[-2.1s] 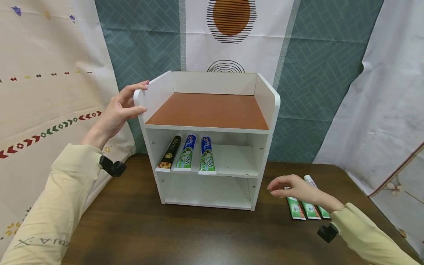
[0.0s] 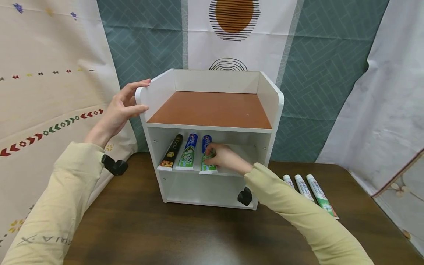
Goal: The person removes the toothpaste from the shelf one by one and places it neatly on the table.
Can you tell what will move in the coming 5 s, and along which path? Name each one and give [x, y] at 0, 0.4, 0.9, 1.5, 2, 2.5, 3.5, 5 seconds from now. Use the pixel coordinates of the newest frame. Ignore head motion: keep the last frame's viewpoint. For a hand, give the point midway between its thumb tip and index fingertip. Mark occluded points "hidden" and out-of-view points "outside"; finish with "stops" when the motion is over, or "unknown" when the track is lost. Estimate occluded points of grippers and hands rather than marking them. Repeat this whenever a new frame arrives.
blue and green toothpaste tube: [207, 154] [206, 155] [216, 156] [232, 168] [258, 185] [289, 197] [329, 196] hidden
right hand: [204, 160] [202, 160] [214, 159] [237, 173] [268, 189] [301, 198] [340, 201] unknown

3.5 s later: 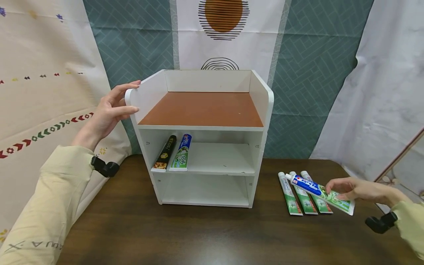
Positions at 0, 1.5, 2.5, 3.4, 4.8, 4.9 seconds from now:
blue and green toothpaste tube: [321, 192] hidden [329, 191] stops

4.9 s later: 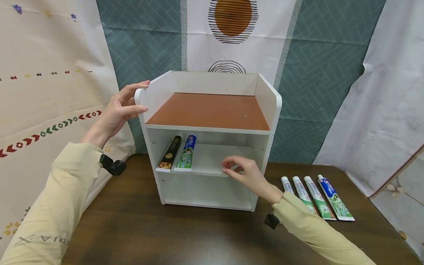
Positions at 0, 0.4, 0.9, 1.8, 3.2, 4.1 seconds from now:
blue and green toothpaste tube: [187, 153] [187, 153] [187, 152] [186, 155] [245, 195] [301, 209]
right hand: [221, 169] [199, 163] [183, 160] [181, 160] [256, 200] [314, 208]

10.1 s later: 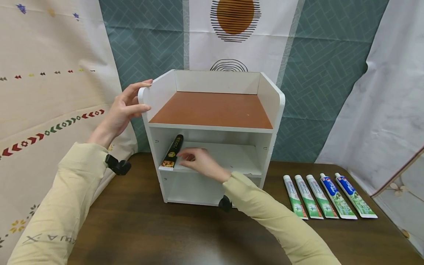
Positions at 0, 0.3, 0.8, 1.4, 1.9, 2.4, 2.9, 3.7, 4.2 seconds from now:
black toothpaste tube: [173, 152] [173, 152] [173, 150] [172, 151] [180, 156] [193, 165] [216, 189] [276, 212] [299, 210]
right hand: [176, 161] [168, 160] [162, 162] [164, 163] [178, 166] [201, 174] [233, 196] [294, 209] [317, 208]

